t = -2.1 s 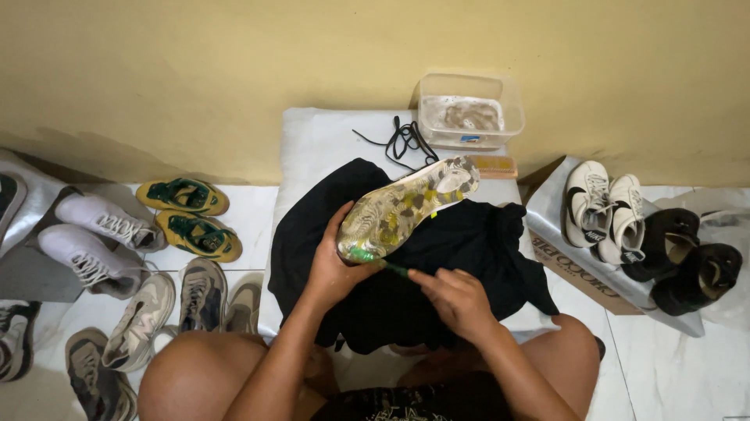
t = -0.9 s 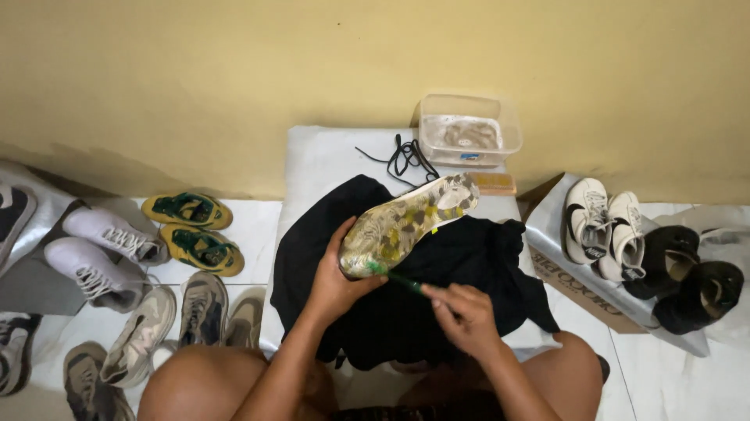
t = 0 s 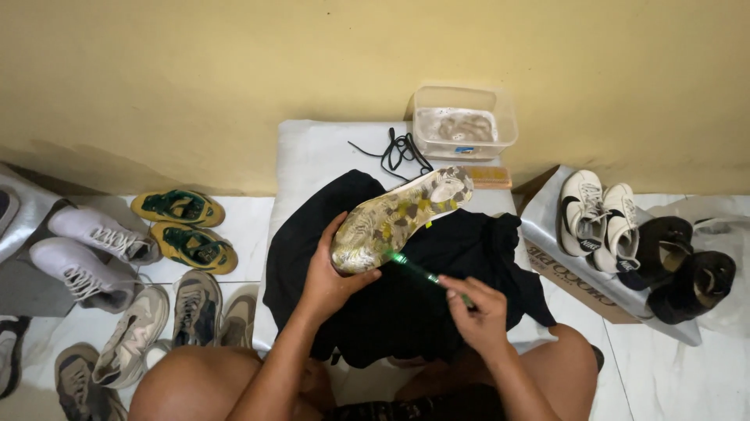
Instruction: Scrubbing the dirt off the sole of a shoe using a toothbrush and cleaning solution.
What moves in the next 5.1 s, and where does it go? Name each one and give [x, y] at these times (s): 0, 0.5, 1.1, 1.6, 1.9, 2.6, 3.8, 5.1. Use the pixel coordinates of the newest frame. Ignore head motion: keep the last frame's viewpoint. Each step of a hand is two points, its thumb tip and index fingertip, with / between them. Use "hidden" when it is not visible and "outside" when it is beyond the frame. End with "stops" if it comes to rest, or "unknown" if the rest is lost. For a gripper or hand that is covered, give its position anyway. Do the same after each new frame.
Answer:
green toothbrush: [427, 275] [425, 277] [426, 264] [402, 273] [406, 270] [488, 137] [412, 276] [431, 246]
right hand: [449, 290]/[440, 280] [448, 289]/[437, 279] [447, 284]/[438, 268] [431, 295]/[418, 277] [434, 292]/[423, 276] [507, 149]/[500, 142] [441, 298]/[429, 283] [455, 273]/[443, 254]

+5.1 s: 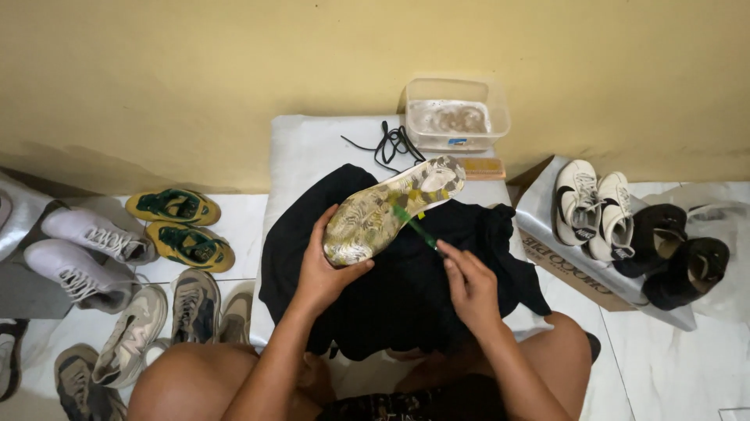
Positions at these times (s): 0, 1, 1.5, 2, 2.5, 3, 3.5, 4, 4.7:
green toothbrush: [425, 236] [425, 225] [400, 248] [425, 230] [434, 230] [426, 240] [425, 240] [450, 223] [441, 221]
right hand: [450, 263]/[437, 244] [446, 257]/[437, 237] [425, 273]/[413, 256] [443, 261]/[435, 241] [458, 259]/[448, 239] [450, 269]/[440, 252] [446, 270]/[438, 252] [466, 255]/[460, 234] [457, 251]/[450, 230]

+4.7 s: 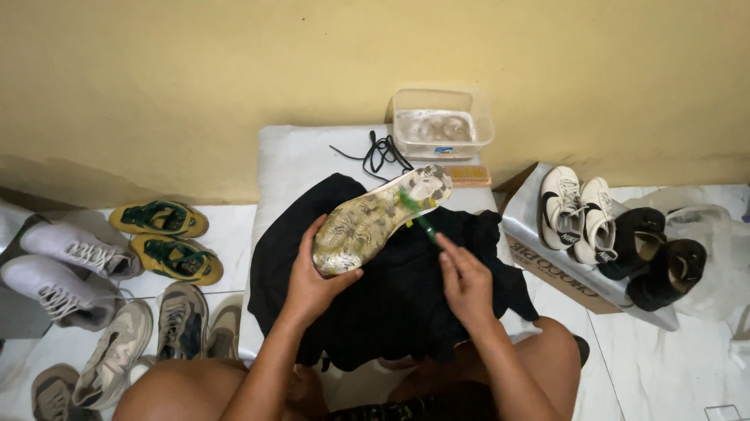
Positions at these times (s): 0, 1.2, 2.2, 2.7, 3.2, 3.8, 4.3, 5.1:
shoe with camouflage-patterned sole: [379, 218] [381, 214] [380, 214] [379, 216] [379, 217] [378, 216] [378, 216] [377, 201]
green toothbrush: [428, 228] [470, 130] [438, 215] [434, 222] [439, 223] [438, 216] [439, 208] [474, 126]
left hand: [367, 271]/[326, 214] [368, 270]/[325, 212] [361, 267]/[325, 216] [362, 269]/[325, 216] [366, 273]/[323, 215] [361, 270]/[327, 217] [360, 270]/[326, 215] [352, 258]/[327, 202]
right hand: [445, 258]/[437, 237] [475, 125]/[475, 126] [458, 242]/[452, 224] [452, 246]/[447, 229] [455, 247]/[449, 235] [450, 238]/[448, 219] [451, 232]/[448, 215] [472, 121]/[472, 125]

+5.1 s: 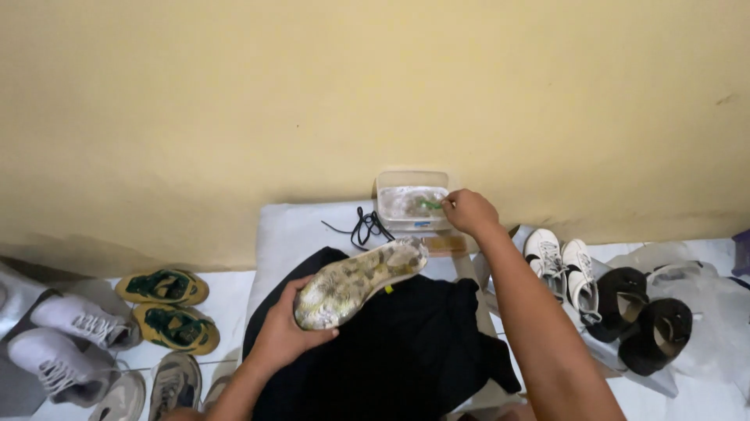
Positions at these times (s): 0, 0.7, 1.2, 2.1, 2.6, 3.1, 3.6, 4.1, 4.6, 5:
green toothbrush: [446, 206] [442, 276] [444, 285] [441, 291] [428, 290] [415, 293] [410, 295] [435, 275] [433, 278] [441, 279]
left hand: [335, 333]/[314, 280] [337, 341]/[311, 290] [338, 341]/[313, 290] [337, 340]/[312, 293] stops
right hand: [444, 202]/[446, 204] [456, 298]/[450, 279] [458, 311]/[455, 295] [453, 315]/[450, 299] [443, 315]/[440, 299] [431, 312]/[421, 302] [424, 313]/[416, 306] [446, 300]/[441, 282] [446, 304]/[441, 288] [455, 303]/[449, 286]

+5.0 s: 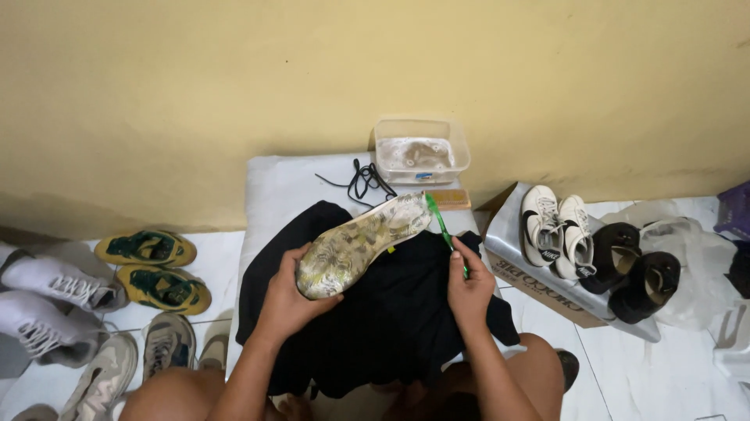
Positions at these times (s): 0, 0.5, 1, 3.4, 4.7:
green toothbrush: [444, 232] [434, 225] [417, 248] [454, 157] [454, 157]
black cloth: [370, 303] [370, 303] [370, 303] [414, 299] [358, 302]
right hand: [460, 255]/[455, 237] [448, 249]/[444, 232] [429, 265]/[422, 250] [564, 251]/[542, 242] [363, 279]/[362, 256]

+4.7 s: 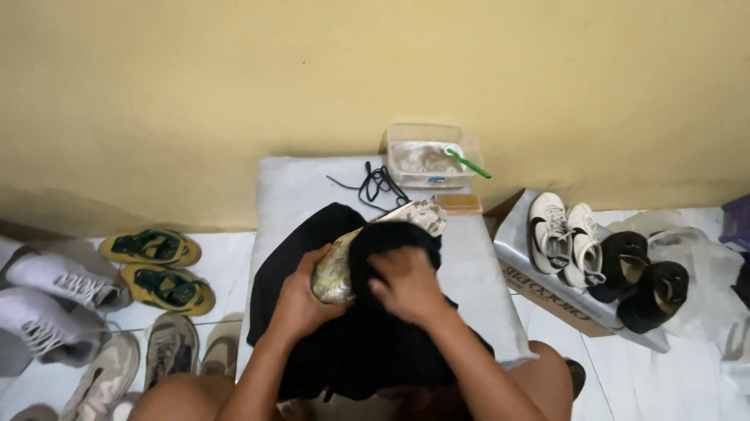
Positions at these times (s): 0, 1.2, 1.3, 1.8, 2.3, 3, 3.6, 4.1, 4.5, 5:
black cloth: [366, 308] [353, 308] [349, 308] [354, 309] [355, 307] [373, 304] [355, 308] [367, 304] [384, 308] [388, 307]
left hand: [353, 302]/[331, 245] [353, 301]/[329, 246] [351, 300]/[325, 246] [352, 302]/[326, 249] [353, 301]/[329, 242] [358, 302]/[330, 244] [335, 287]/[331, 245] [357, 301]/[332, 244] [359, 304]/[325, 247] [351, 301]/[327, 243]
right hand: [372, 284]/[372, 261] [359, 287]/[356, 286] [350, 275]/[342, 266] [350, 315]/[347, 311] [355, 284]/[357, 284] [418, 239]/[423, 225] [334, 323]/[323, 299] [407, 238]/[411, 225] [512, 246]/[496, 245] [503, 241]/[512, 238]

